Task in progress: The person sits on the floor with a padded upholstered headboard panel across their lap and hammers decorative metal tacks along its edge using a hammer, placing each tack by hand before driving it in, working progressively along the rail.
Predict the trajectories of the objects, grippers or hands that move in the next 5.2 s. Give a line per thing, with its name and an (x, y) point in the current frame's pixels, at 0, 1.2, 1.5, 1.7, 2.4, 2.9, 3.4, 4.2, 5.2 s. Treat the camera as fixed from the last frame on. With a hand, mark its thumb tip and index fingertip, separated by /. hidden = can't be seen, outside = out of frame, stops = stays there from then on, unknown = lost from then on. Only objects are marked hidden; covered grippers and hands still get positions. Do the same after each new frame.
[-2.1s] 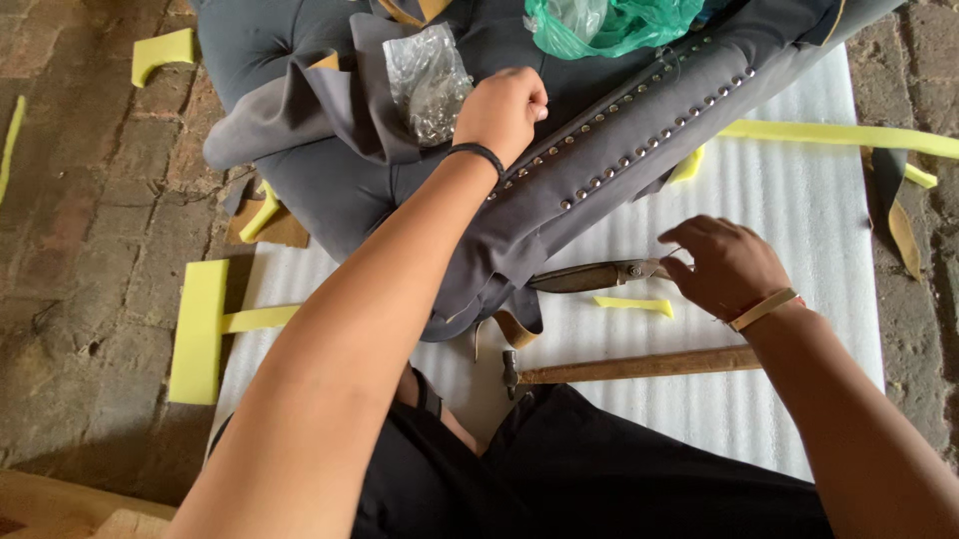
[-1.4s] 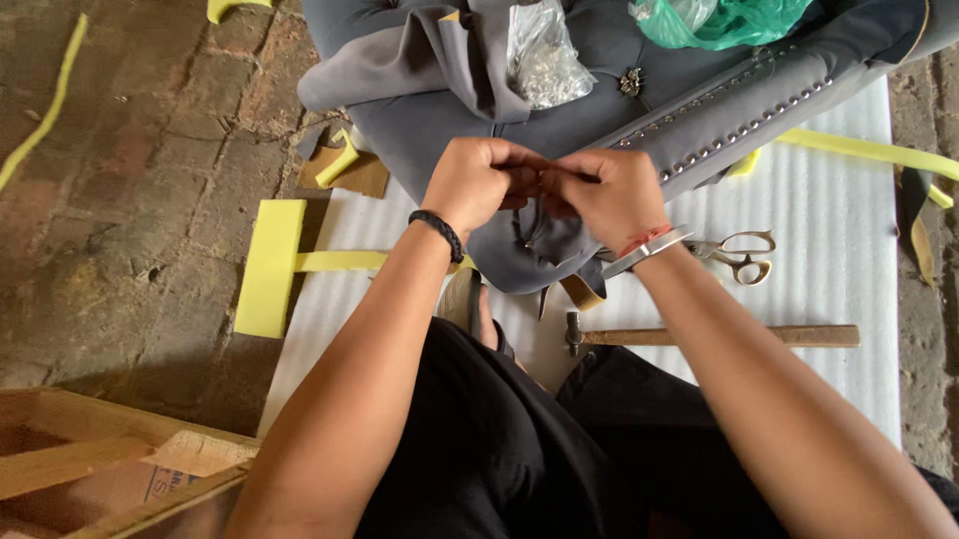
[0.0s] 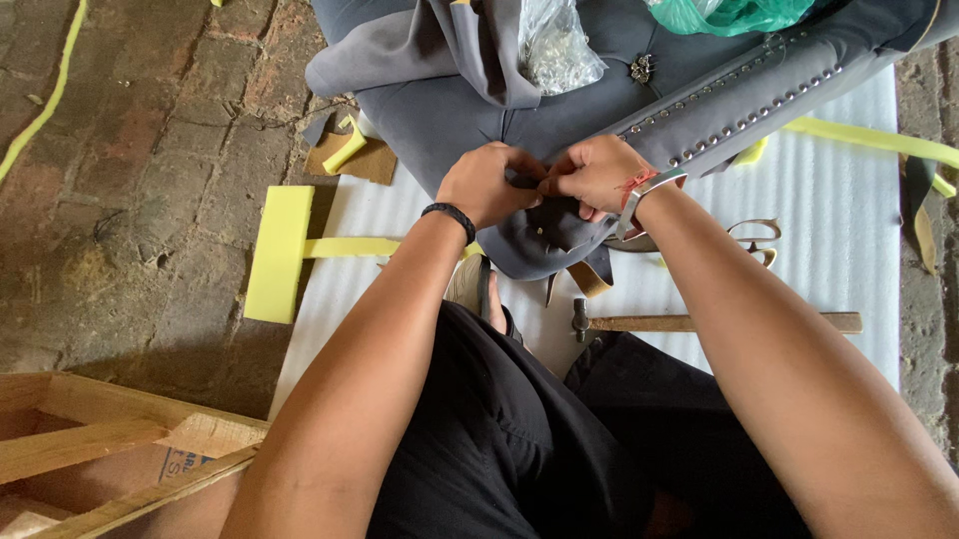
wooden-handled hammer: (707, 322) (688, 297) (641, 247) (642, 246) (644, 252) (646, 248) (650, 246) (644, 249) (672, 243)
left hand: (534, 201)/(537, 176) (529, 199)/(527, 184) (525, 196)/(524, 178) (525, 196)/(526, 179) (518, 190)/(526, 185) (487, 176)/(529, 176) (532, 222)/(523, 161) stops
right hand: (551, 185)/(550, 191) (708, 316)/(715, 305) (667, 276)/(682, 287) (668, 274)/(685, 288) (663, 279)/(677, 287) (657, 280)/(671, 290) (658, 284)/(676, 292) (656, 286)/(668, 295) (680, 270)/(704, 284)

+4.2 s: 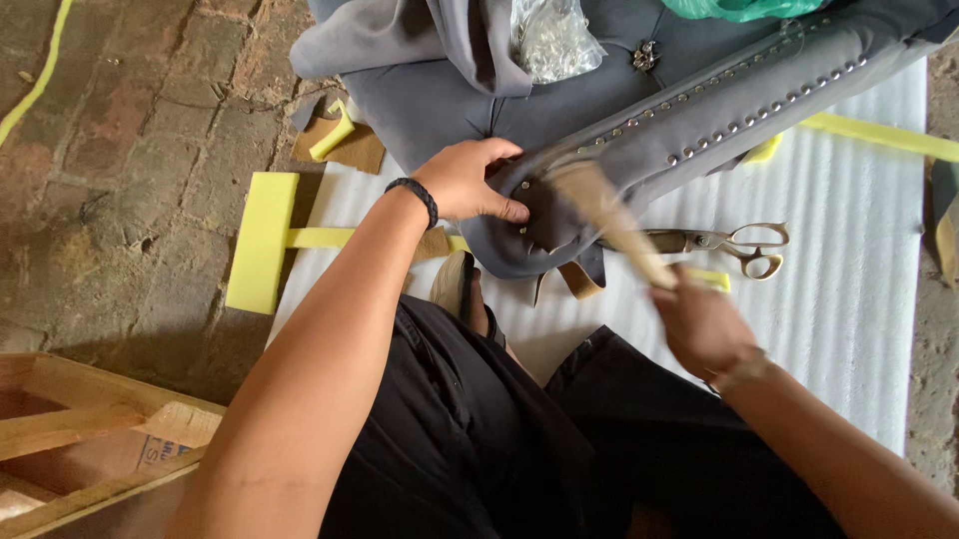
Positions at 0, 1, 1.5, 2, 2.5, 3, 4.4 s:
wooden-handled hammer: (638, 252) (664, 248) (762, 217) (731, 218) (721, 226) (707, 196) (573, 160)
silver dome-headed tack: hidden hidden hidden (613, 60) (617, 49) (546, 85) (531, 189)
left hand: (523, 218)/(518, 159) (519, 216)/(517, 160) (615, 87)/(619, 75) (601, 61)/(594, 58) (610, 48)/(608, 40) (541, 93)/(545, 79) (515, 196)/(522, 180)
right hand: (652, 290)/(666, 300) (677, 276)/(703, 291) (714, 249)/(715, 243) (693, 258)/(687, 253) (689, 257)/(687, 253) (666, 231)/(668, 238) (547, 185)/(563, 198)

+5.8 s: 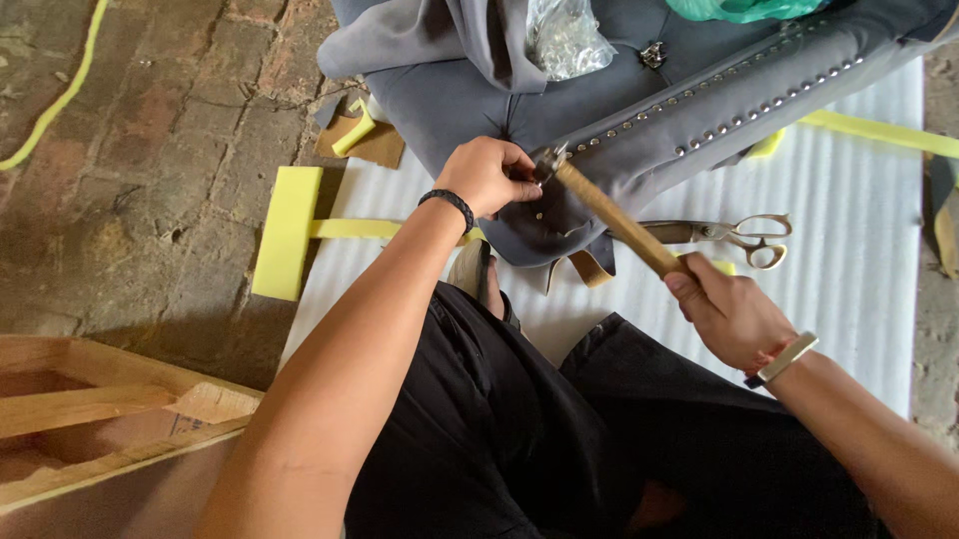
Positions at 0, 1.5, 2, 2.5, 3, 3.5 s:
wooden-handled hammer: (655, 255) (663, 239) (643, 251) (647, 256) (690, 296) (700, 327)
left hand: (536, 192)/(530, 179) (489, 151)/(495, 126) (490, 144)/(496, 122) (500, 140)/(504, 118) (516, 133)/(521, 112) (527, 131)/(534, 109)
right hand: (672, 278)/(688, 288) (678, 275)/(682, 292) (668, 284)/(670, 295) (668, 284)/(668, 296) (703, 310)/(667, 301) (687, 309)/(656, 312)

